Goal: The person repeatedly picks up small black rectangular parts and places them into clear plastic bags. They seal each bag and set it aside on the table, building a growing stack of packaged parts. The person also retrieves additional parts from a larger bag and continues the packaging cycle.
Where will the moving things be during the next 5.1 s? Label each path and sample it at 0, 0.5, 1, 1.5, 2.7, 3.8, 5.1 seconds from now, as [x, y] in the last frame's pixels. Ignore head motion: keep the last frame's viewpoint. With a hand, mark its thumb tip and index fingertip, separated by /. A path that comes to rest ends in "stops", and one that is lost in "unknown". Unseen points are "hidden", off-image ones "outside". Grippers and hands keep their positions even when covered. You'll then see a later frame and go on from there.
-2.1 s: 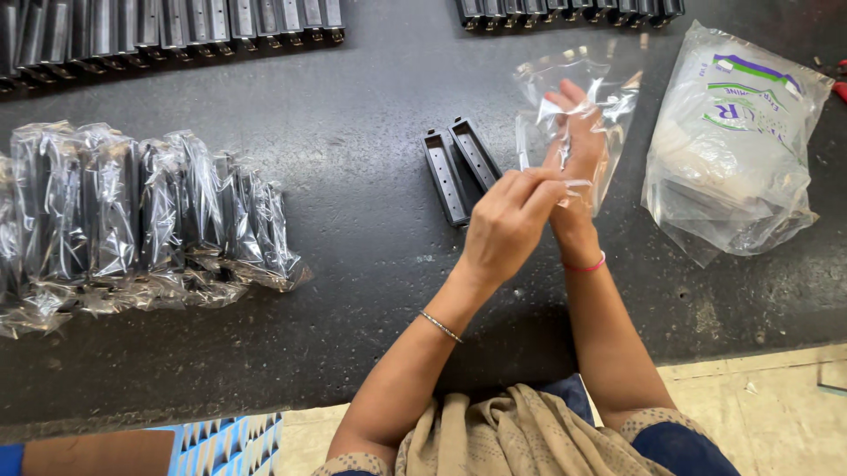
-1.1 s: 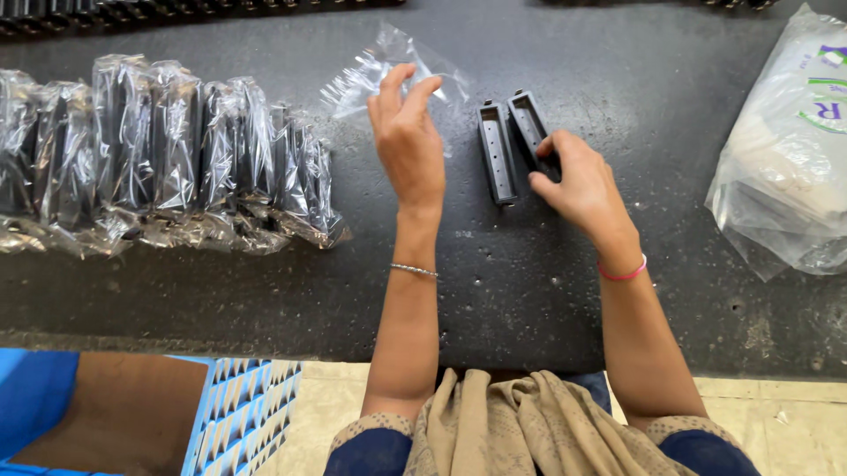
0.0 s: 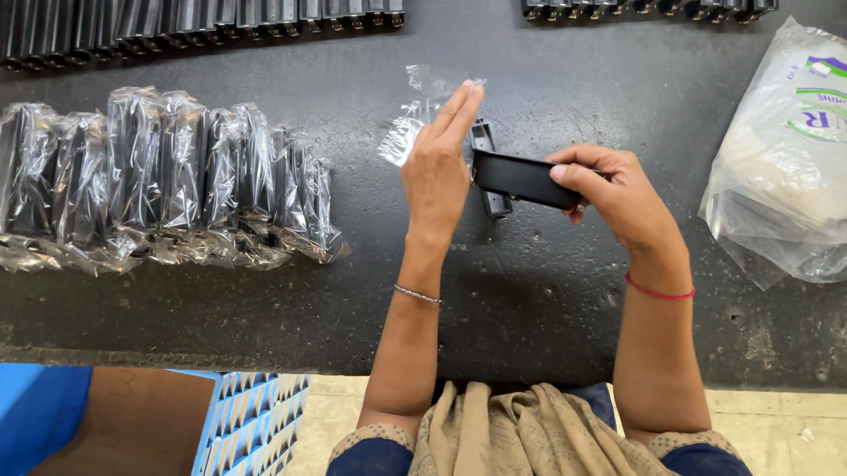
black rectangular plastic part: [527, 180] [547, 140] [529, 117] [555, 123] [424, 117] [497, 142] [498, 215]
black rectangular plastic part: [491, 172] [491, 172] [491, 172] [491, 172] [487, 164] [644, 134] [644, 134]
small clear plastic bag: [426, 116] [450, 122] [521, 107] [542, 98] [448, 106] [509, 105] [498, 214]
left hand: [454, 137]/[477, 83] [475, 142]/[501, 101] [552, 173]/[581, 138] [486, 122]/[458, 101] [430, 114]/[437, 103] [496, 135]/[478, 109] [517, 160]/[511, 156]
right hand: [558, 171]/[546, 171] [577, 144]/[561, 139] [560, 140]/[549, 114] [559, 147]/[551, 118] [494, 191]/[493, 145] [528, 147]/[533, 130] [518, 199]/[500, 166]

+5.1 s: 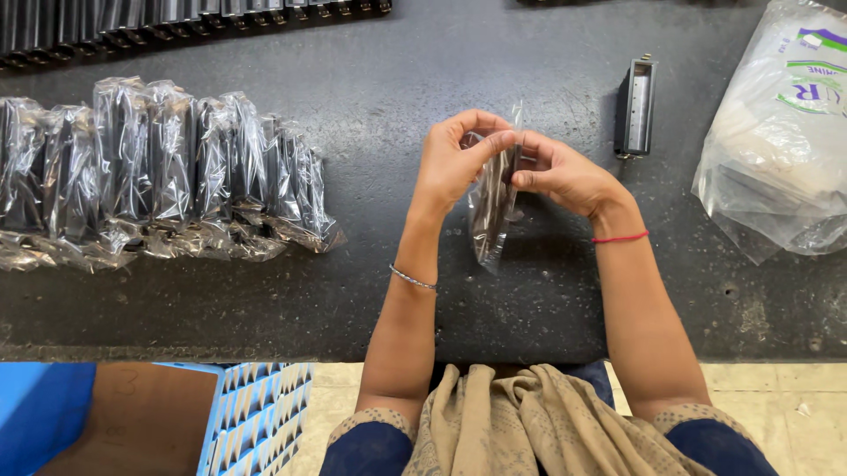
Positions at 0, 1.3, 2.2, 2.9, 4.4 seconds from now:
black rectangular plastic part: [494, 192] [506, 188] [499, 179] [500, 172] [506, 170]
small clear plastic bag: [494, 192] [507, 174] [506, 169] [513, 162] [517, 162]
left hand: [511, 136]/[505, 133] [509, 144]/[521, 133] [519, 155]/[516, 124] [523, 156]/[517, 130] [516, 155]/[533, 132]
right hand: [513, 177]/[495, 145] [525, 163]/[515, 148] [538, 143]/[540, 98] [546, 121]/[535, 117] [537, 127]/[540, 121]

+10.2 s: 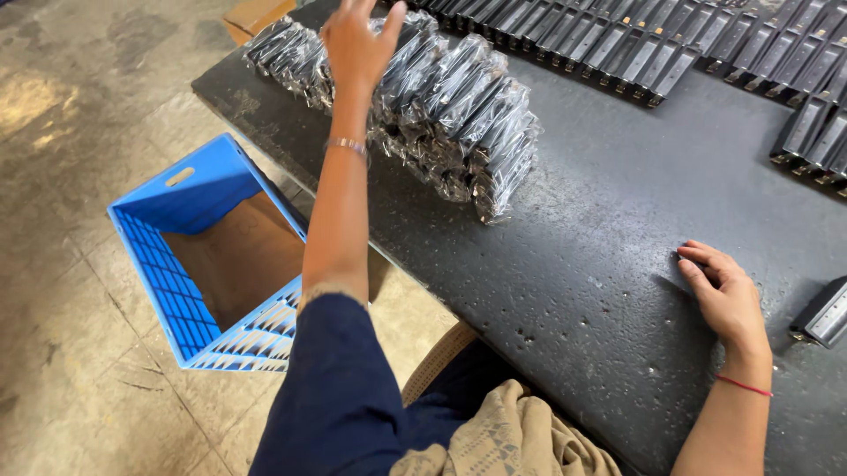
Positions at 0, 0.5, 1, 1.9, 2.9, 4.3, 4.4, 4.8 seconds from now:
black rectangular plastic part: hidden hidden [842, 306] [700, 236] [707, 244] stops
small clear plastic bag: hidden hidden hidden hidden hidden [625, 308] [628, 298] [642, 311]
left hand: [410, 10]/[391, 3] [423, 38]/[415, 33] [682, 170]/[690, 144] [647, 199]/[655, 182] [676, 215]/[688, 200] [672, 242]/[669, 237] [680, 239]/[678, 237] [712, 231]/[691, 247]
right hand: [685, 263]/[683, 249] [695, 260]/[695, 249] outside [681, 262]/[732, 232] [835, 472]/[837, 473] [690, 263]/[691, 256] [694, 259]/[695, 255] [728, 244]/[711, 265]

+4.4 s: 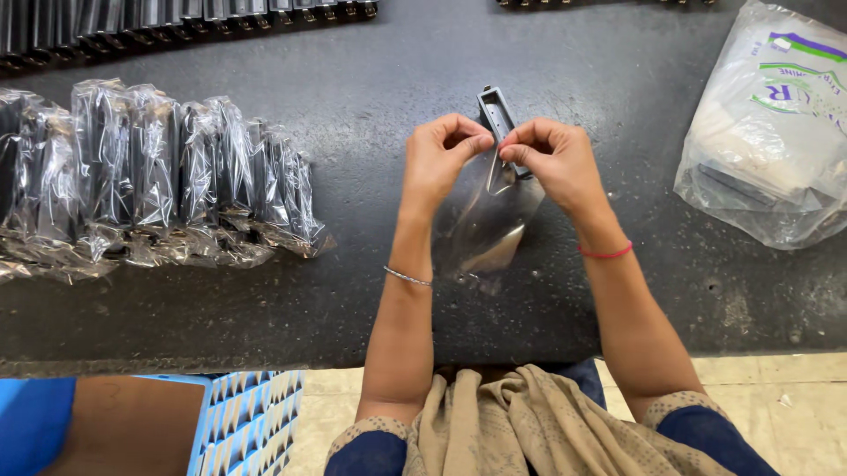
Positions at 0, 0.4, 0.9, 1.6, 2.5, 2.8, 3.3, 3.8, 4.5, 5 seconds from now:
black rectangular plastic part: [503, 130] [503, 130] [503, 130] [503, 130] [503, 130] [503, 130] [503, 130] [503, 130] [539, 133] [493, 131]
small clear plastic bag: [484, 218] [501, 220] [508, 217] [497, 214] [623, 104] [587, 111] [408, 149] [403, 131] [402, 127] [426, 126]
left hand: [485, 137]/[483, 136] [502, 115]/[497, 137] [473, 103]/[475, 121] [476, 113]/[482, 133] [601, 199]/[594, 220] [494, 121]/[511, 128] [369, 122]/[346, 112] [468, 178]/[463, 111] [444, 134]/[433, 106] [487, 131]/[469, 106]
right hand: [506, 149]/[505, 144] [520, 117]/[522, 142] [534, 134]/[524, 146] [525, 165]/[498, 178] [576, 99]/[626, 46] [518, 140]/[580, 54] [437, 222]/[437, 142] [463, 197]/[462, 128] [561, 133]/[550, 127] [510, 144]/[493, 130]

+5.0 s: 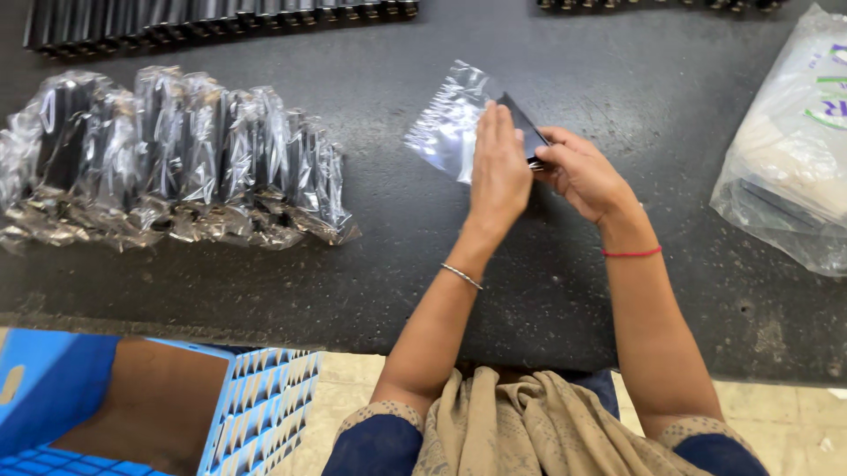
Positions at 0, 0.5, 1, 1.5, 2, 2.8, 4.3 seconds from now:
black rectangular plastic part: [523, 132] [492, 132] [494, 130] [483, 124] [479, 148] [514, 187] [525, 159]
small clear plastic bag: [457, 124] [485, 124] [485, 123] [496, 132] [481, 140] [520, 184] [522, 151]
left hand: [517, 132]/[501, 107] [556, 145]/[535, 107] [566, 143]/[548, 107] [474, 135]/[499, 129] [483, 144]/[474, 141] [520, 151]/[470, 139] [521, 137]/[512, 134]
right hand: [540, 147]/[523, 132] [558, 137]/[535, 140] [544, 148]/[530, 154] [566, 134]/[558, 129] [583, 124]/[574, 120] [562, 147]/[562, 146] [550, 143]/[538, 127]

